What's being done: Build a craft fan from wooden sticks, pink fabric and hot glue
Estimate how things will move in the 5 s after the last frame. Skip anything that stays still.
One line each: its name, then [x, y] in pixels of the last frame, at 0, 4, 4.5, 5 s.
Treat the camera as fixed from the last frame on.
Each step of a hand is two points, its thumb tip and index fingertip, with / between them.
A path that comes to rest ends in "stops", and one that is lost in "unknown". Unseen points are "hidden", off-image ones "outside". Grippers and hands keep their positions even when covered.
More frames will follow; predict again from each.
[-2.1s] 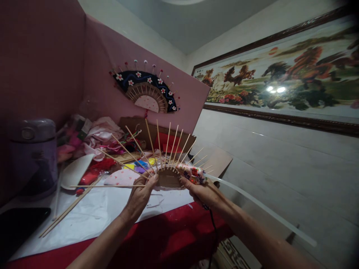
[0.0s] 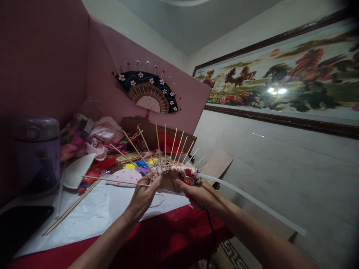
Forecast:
cardboard fan base with wooden sticks: [168, 178] [170, 192] stops
left hand: [163, 175]/[166, 172] [169, 185]/[163, 184] [169, 186]/[162, 185] [170, 188]/[162, 186]

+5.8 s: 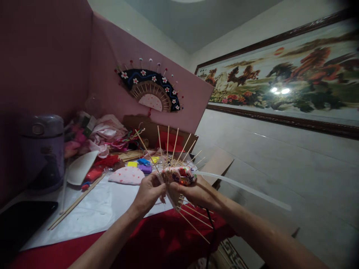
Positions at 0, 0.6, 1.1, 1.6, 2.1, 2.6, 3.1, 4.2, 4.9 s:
colorful patterned hot glue gun: [183, 177] [188, 176] [191, 176] [195, 176] [198, 175] [195, 175] [198, 177] [177, 175] [181, 173]
right hand: [171, 185]/[171, 181] [176, 183]/[176, 182] [178, 182]/[179, 181] [181, 182]/[181, 180] [185, 179]/[184, 175] [182, 179]/[182, 178] [186, 182]/[186, 181] [164, 183]/[168, 185] [169, 181]/[174, 185]

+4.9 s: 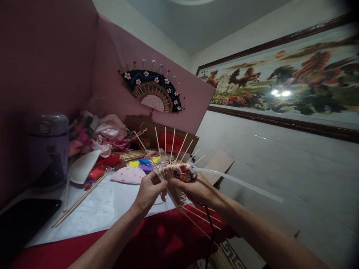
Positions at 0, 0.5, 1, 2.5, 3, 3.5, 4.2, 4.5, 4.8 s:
cardboard fan base with wooden sticks: [174, 191] [175, 187] [175, 186] [164, 177] [166, 176] [169, 182] [172, 193] [170, 190] [169, 189]
colorful patterned hot glue gun: [183, 173] [190, 173] [190, 174] [187, 180] hidden hidden [184, 186] [180, 189] [178, 190]
left hand: [172, 181]/[167, 179] [172, 181]/[166, 180] [171, 180]/[166, 179] [166, 181]/[158, 171] [167, 176]/[161, 172] [159, 168]/[170, 176] [163, 171]/[172, 172] [164, 172]/[177, 176] [162, 171]/[176, 176]

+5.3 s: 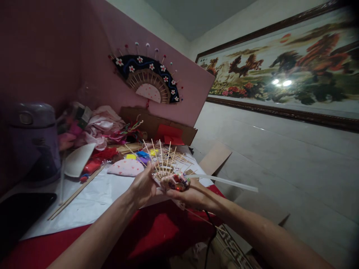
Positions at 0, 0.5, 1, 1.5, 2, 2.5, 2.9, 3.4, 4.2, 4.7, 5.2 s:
colorful patterned hot glue gun: [178, 183] [175, 182] [177, 183] [180, 185] [178, 184] [181, 188] [185, 190] [178, 183] [181, 188] [185, 191] [195, 180]
left hand: [155, 161]/[166, 161] [155, 161]/[166, 161] [155, 161]/[167, 160] [153, 160]/[164, 158] [154, 160]/[166, 159] [151, 159]/[162, 157] [150, 159]/[161, 157] [153, 160]/[163, 158] [152, 159]/[162, 156] [151, 158]/[161, 156] [148, 157]/[156, 156]
right hand: [168, 194]/[174, 197] [165, 191]/[170, 191] [167, 193]/[175, 194] [171, 194]/[175, 196] [167, 194]/[173, 196] [173, 198]/[174, 198] [177, 201]/[176, 199] [165, 192]/[168, 193] [172, 198]/[173, 199] [177, 202]/[176, 201] [179, 185]/[175, 179]

